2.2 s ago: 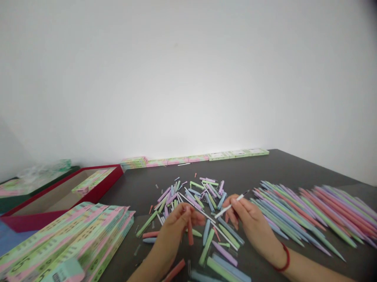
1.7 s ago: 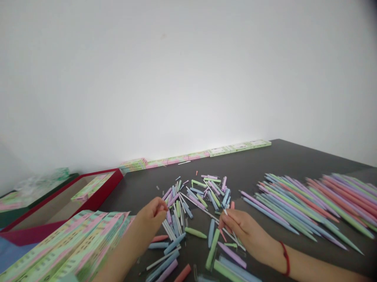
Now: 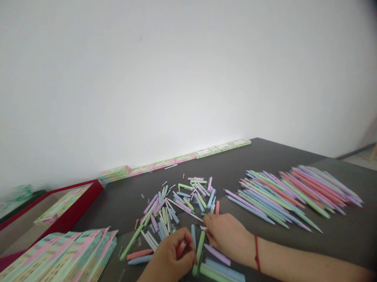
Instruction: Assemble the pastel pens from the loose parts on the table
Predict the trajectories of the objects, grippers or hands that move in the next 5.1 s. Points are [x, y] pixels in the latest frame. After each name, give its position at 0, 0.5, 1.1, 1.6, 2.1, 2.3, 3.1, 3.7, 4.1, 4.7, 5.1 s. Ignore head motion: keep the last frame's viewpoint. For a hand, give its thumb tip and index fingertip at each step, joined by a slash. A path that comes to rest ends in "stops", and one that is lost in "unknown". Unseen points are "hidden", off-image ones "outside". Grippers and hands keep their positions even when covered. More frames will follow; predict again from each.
pink pen barrel: [181, 248] [188, 254] [183, 250] [183, 249] [179, 249] [182, 233] [193, 231] [195, 241] [187, 240] [174, 239] [165, 238]
white ink refill: [204, 228] [208, 227] [207, 229] [208, 234] [211, 221] [214, 219] [215, 218] [219, 210] [214, 229] [185, 219] [170, 214]
small pink pen clicker: hidden [199, 234] [197, 244] [199, 253] [199, 234] [200, 227] [205, 220] hidden hidden hidden hidden
left hand: [191, 258]/[192, 255] [198, 263]/[198, 258] [204, 259]/[198, 257] [202, 257]/[200, 265] [181, 222]/[184, 232] [176, 219]/[176, 226] [193, 232]/[196, 235] [201, 247]/[200, 254] unknown
right hand: [210, 230]/[208, 230] [201, 234]/[202, 242] [199, 241]/[194, 245] [205, 250]/[200, 255] [198, 229]/[199, 235] [202, 224]/[201, 231] [204, 219]/[204, 228] [218, 198]/[212, 217] [208, 224]/[196, 233] [212, 211]/[208, 218] [221, 217]/[217, 220]

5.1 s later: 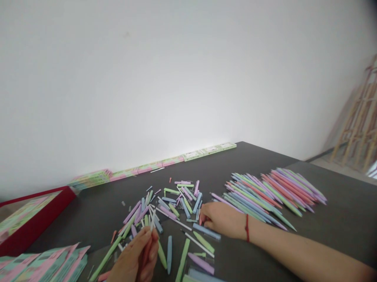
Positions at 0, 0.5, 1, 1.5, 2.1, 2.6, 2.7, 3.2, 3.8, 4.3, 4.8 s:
pink pen barrel: [145, 252] [138, 255] [127, 252] [146, 256] [151, 249] [151, 247] [148, 246] [149, 245] [152, 247] stops
white ink refill: [152, 223] [146, 220] [134, 215] [152, 221] [157, 223] [157, 224] [152, 224] [152, 225] [156, 226] stops
small metal pen spring: hidden hidden hidden [158, 229] [161, 232] [163, 233] [163, 233] [163, 235] [166, 236] [168, 235] [165, 238]
left hand: [155, 230]/[155, 241] [151, 228]/[151, 238] [136, 222]/[141, 228] [156, 229]/[158, 238] [161, 229]/[159, 242] [165, 233]/[158, 245] [162, 232]/[157, 242] [163, 232]/[158, 243] [167, 235]/[160, 245] [166, 236]/[161, 244] [164, 238]/[161, 247]
right hand: [207, 222]/[203, 226] [179, 210]/[180, 205] [184, 213]/[183, 213] [159, 229]/[160, 233] [158, 233]/[164, 234] [165, 235]/[166, 236] [165, 235]/[166, 236] [170, 234]/[168, 236] [175, 236]/[170, 240] [168, 239]/[170, 242] [167, 237]/[171, 248]

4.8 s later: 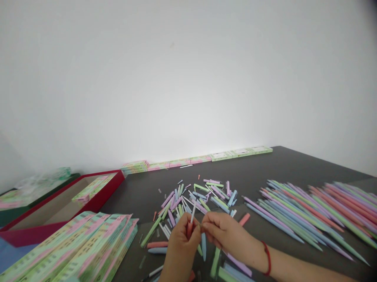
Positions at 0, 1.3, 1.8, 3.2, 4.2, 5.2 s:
white ink refill: [193, 215] [193, 214] [189, 214] [190, 215] [191, 214] [201, 215]
small metal pen spring: [201, 226] [202, 228] [202, 226] [201, 226] [201, 226] [208, 200]
right hand: [202, 225]/[206, 236] [206, 233]/[205, 237] [209, 230]/[207, 231] [207, 229]/[206, 235] [205, 225]/[205, 232] [212, 214]/[212, 214]

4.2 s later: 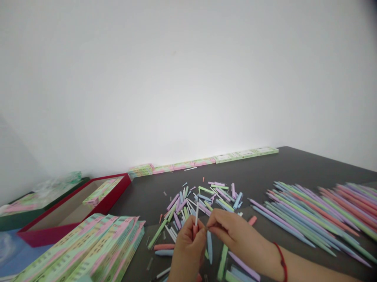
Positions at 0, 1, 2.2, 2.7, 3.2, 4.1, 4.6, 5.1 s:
pink pen barrel: [195, 233] [201, 236] [206, 240] [198, 244] [203, 248] [206, 252] [206, 246] hidden
white ink refill: [197, 216] [207, 217] [215, 227] [204, 220] [211, 225] [216, 231] [216, 232] [223, 225]
pink pen front section: [252, 222] hidden hidden [247, 226] [240, 203] [232, 207] [228, 220] [249, 191]
small metal pen spring: [207, 228] [213, 202] [219, 219] hidden hidden hidden hidden hidden
left hand: [208, 228]/[200, 235] [210, 226]/[209, 240] [216, 236]/[212, 248] [201, 225]/[209, 236] [208, 230]/[214, 243] [214, 236]/[218, 252] [216, 236]/[215, 247] [220, 236]/[222, 247]
right hand: [211, 227]/[211, 234] [218, 216]/[217, 216] [222, 221]/[220, 220] [245, 222]/[240, 221] [238, 199]/[241, 207] [229, 205]/[229, 212] [227, 217]/[225, 226] [250, 188]/[253, 187]

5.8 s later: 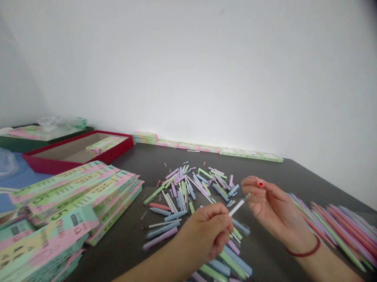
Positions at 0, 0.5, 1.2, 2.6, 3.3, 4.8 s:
pink pen barrel: hidden hidden [188, 200] [172, 182] hidden hidden
white ink refill: [237, 208] [211, 195] [197, 181] [184, 161] [201, 177] [214, 202]
pink pen front section: [260, 184] [233, 201] [220, 200] [224, 206] stops
pink pen front section: [160, 207] [160, 207] [160, 207] hidden [321, 234] [245, 194]
left hand: [232, 218]/[229, 227] [209, 202]/[207, 209] [197, 187]/[195, 195] [183, 170]/[181, 178] [201, 183]/[195, 195] [209, 205]/[200, 215]
right hand: [259, 183]/[262, 182] [229, 203]/[226, 203] [221, 199]/[220, 200] [154, 211]/[158, 210] [309, 235]/[304, 226] [244, 198]/[240, 196]

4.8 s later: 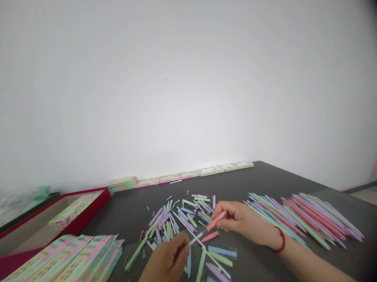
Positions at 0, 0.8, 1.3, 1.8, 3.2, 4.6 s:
pink pen barrel: hidden [189, 259] [190, 260] [192, 261] [196, 275] [198, 277]
pink pen front section: [216, 220] [205, 246] [205, 251] [206, 257] outside outside
left hand: [190, 244]/[184, 260] [195, 258]/[196, 263] [193, 260]/[194, 264] [194, 263]/[192, 271] [205, 278]/[202, 280] [204, 277]/[200, 280]
right hand: [216, 224]/[214, 223] [199, 252]/[202, 257] [204, 254]/[211, 256] [206, 271]/[206, 258] [212, 275]/outside outside

